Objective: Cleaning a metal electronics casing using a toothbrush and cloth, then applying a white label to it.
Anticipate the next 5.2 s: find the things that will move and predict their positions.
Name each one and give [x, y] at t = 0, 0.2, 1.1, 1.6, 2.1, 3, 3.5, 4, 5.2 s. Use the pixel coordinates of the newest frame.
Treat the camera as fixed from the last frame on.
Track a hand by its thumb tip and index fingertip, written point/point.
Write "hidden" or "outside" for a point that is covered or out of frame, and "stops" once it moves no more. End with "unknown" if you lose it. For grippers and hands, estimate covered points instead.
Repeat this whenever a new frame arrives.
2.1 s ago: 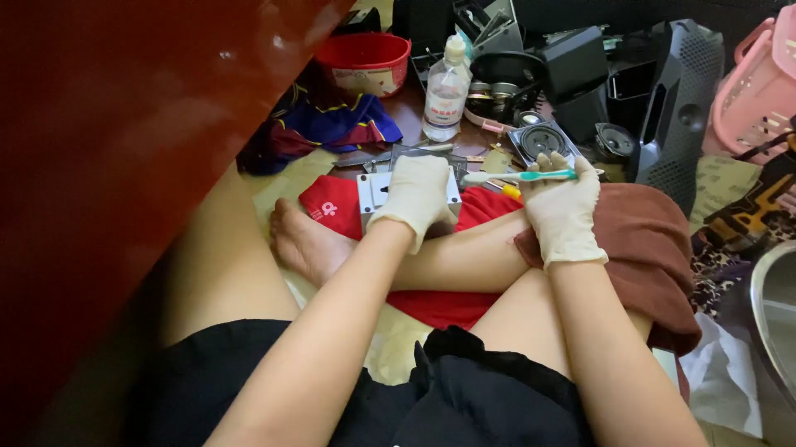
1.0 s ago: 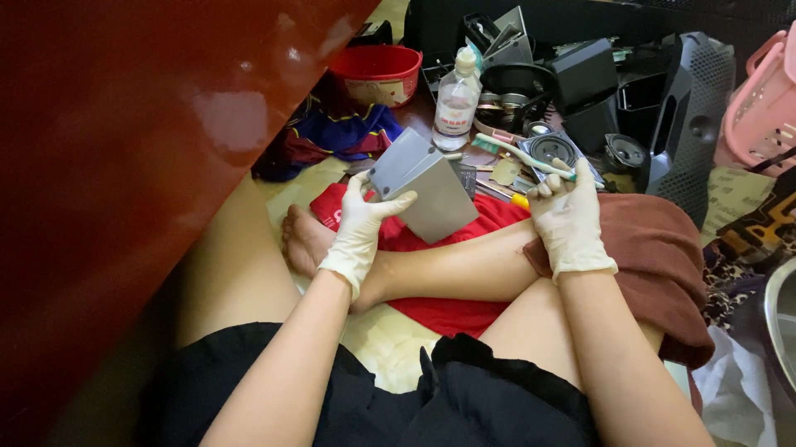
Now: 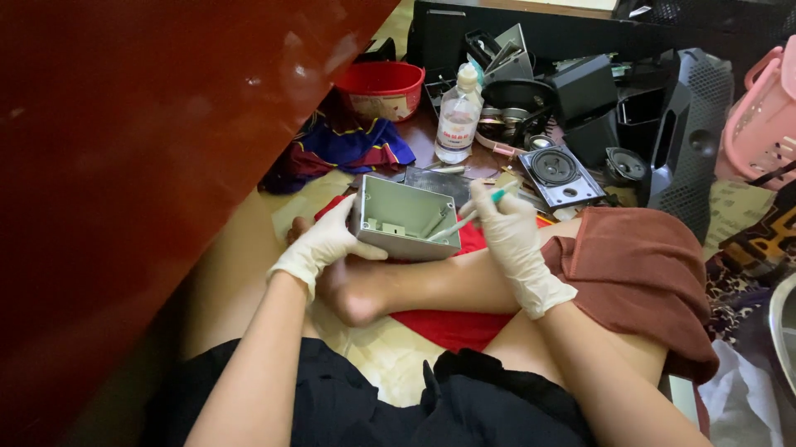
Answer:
teal and white toothbrush: [473, 215] [458, 218] [432, 213] [429, 222] [425, 218] [443, 214] [445, 219] [437, 220] [457, 224]
left hand: [394, 262]/[378, 206] [389, 258]/[371, 209] stops
right hand: [475, 185]/[467, 211] [457, 189]/[456, 204] [444, 190]/[441, 190] [422, 216]/[418, 212] [422, 221]/[419, 210] [444, 203]/[443, 206] [446, 200]/[442, 211] [438, 207]/[435, 215] [461, 199]/[456, 215]

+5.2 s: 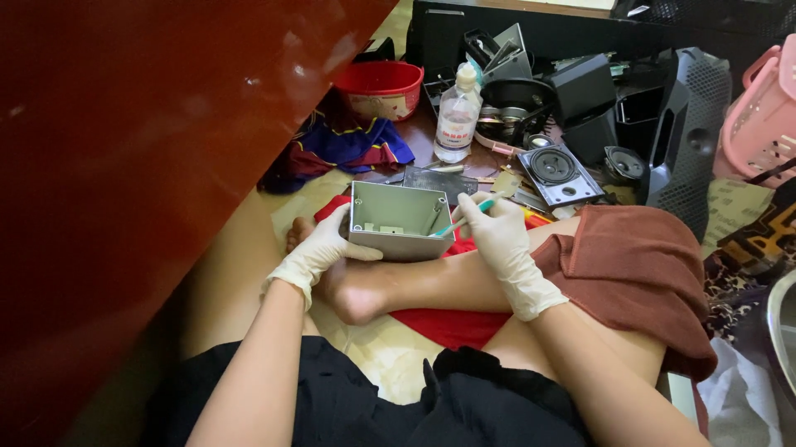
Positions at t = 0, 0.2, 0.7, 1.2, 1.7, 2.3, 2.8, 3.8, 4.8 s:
teal and white toothbrush: [456, 223] [465, 206] [466, 205] [452, 211] [430, 216] [423, 221] [423, 226] [446, 217] [450, 209]
left hand: [380, 262]/[365, 207] [381, 261]/[364, 207] [383, 258]/[362, 204] [381, 260]/[363, 205] [381, 260]/[364, 206] [385, 260]/[363, 205] [382, 262]/[365, 206] [384, 259]/[369, 206] [328, 240]/[342, 209]
right hand: [460, 199]/[455, 214] [471, 190]/[464, 201] [474, 188]/[473, 198] [456, 193]/[453, 205] [430, 216]/[431, 209] [424, 222]/[420, 211] [425, 220]/[423, 216] [447, 201]/[456, 214] [487, 180]/[482, 191]

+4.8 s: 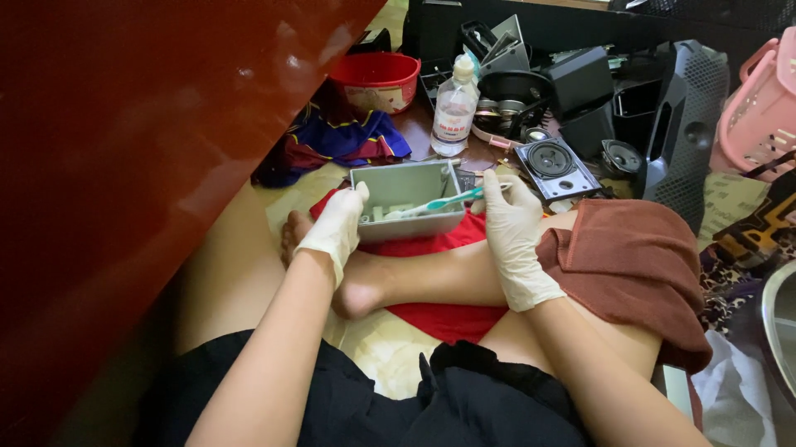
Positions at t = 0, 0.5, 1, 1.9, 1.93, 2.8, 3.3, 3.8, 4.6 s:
teal and white toothbrush: [448, 201] [458, 200] [451, 208] [430, 205] [427, 209] [436, 209] [435, 209] [430, 210] [430, 214]
left hand: [324, 232]/[338, 201] [400, 189]/[382, 188] [389, 192]/[372, 189] [385, 187]/[373, 191] stops
right hand: [486, 172]/[481, 183] [486, 173]/[485, 183] [482, 172]/[477, 188] [451, 188]/[455, 191] [444, 190]/[448, 194] [464, 177]/[462, 197] [460, 177]/[456, 198] [455, 179]/[452, 199] [462, 177]/[450, 202]

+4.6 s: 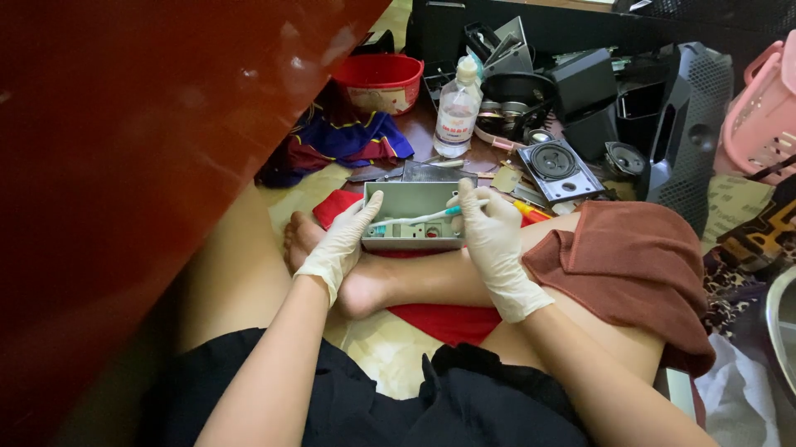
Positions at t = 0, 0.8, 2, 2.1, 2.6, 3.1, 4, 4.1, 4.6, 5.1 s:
teal and white toothbrush: [433, 216] [449, 222] [455, 218] [458, 216] [470, 220] [473, 219] [477, 221] [482, 220] [491, 208] [490, 211]
left hand: [392, 185]/[376, 190] [390, 186]/[375, 192] [389, 188]/[354, 175] [394, 182]/[350, 157] [453, 240]/[425, 162] [456, 249]/[432, 176] stops
right hand: [465, 179]/[453, 204] [486, 180]/[471, 203] [486, 176]/[474, 199] [494, 175]/[481, 198] [504, 179]/[491, 203] [507, 174]/[501, 201] [487, 181]/[494, 209] [495, 180]/[499, 208] [505, 177]/[503, 204] [508, 180]/[505, 209]

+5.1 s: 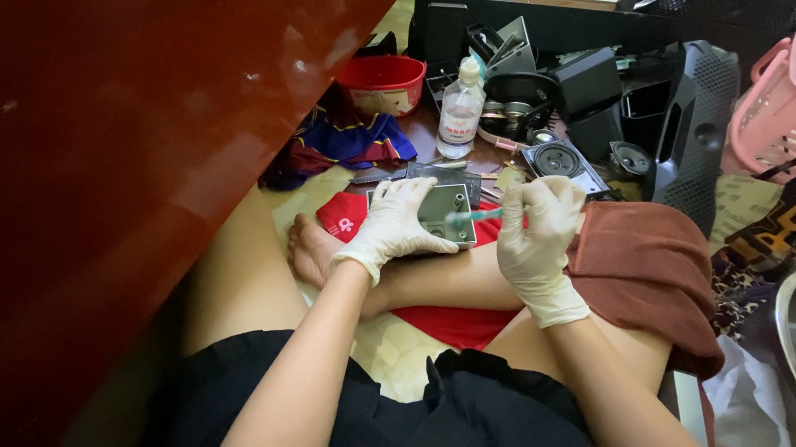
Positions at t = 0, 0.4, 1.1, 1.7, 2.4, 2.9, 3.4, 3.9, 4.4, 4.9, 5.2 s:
teal and white toothbrush: [493, 214] [487, 221] [475, 219] [470, 223] [475, 220] [466, 226] [467, 223] [468, 225] [465, 226] [470, 222] [463, 211]
left hand: [459, 253]/[436, 180] [458, 253]/[435, 180] [456, 251]/[434, 180] [456, 253]/[435, 180] [457, 253]/[435, 181] [459, 253]/[435, 181] [455, 253]/[434, 181] [455, 252]/[434, 181] [456, 252]/[434, 181] [453, 256]/[430, 177] [426, 256]/[387, 167]
right hand: [511, 182]/[507, 211] [495, 182]/[500, 209] [514, 173]/[500, 205] [499, 182]/[488, 207] [511, 178]/[494, 202] [497, 182]/[483, 209] [496, 179]/[487, 210] [490, 183]/[486, 214] [490, 183]/[486, 214] [500, 181]/[493, 208] [476, 191]/[476, 202]

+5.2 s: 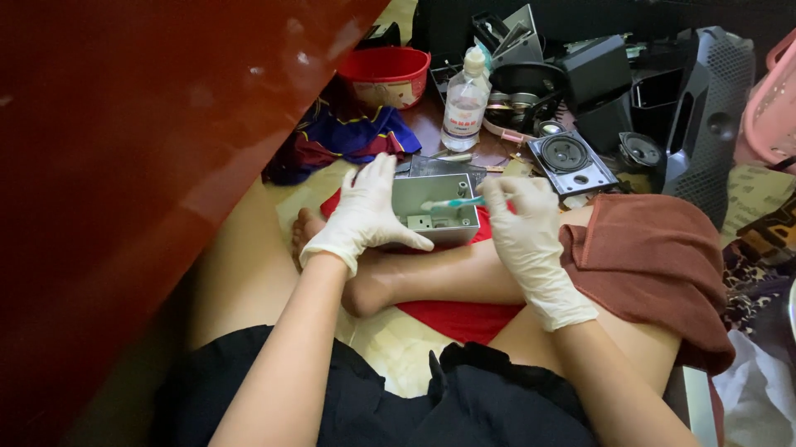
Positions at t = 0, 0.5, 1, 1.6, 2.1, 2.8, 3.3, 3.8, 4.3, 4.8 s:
teal and white toothbrush: [470, 202] [463, 201] [455, 217] [454, 209] [461, 219] [458, 207] stops
left hand: [431, 248]/[393, 158] [413, 256]/[386, 185] [402, 251]/[391, 184] [400, 259]/[390, 184] [401, 257]/[391, 187] stops
right hand: [484, 182]/[483, 193] [478, 182]/[472, 193] [477, 186]/[465, 202] [478, 183]/[470, 199] [489, 181]/[477, 199] [485, 183]/[477, 198] [484, 180]/[475, 196] [475, 185]/[471, 197] [471, 190]/[467, 202] [479, 183]/[474, 197]

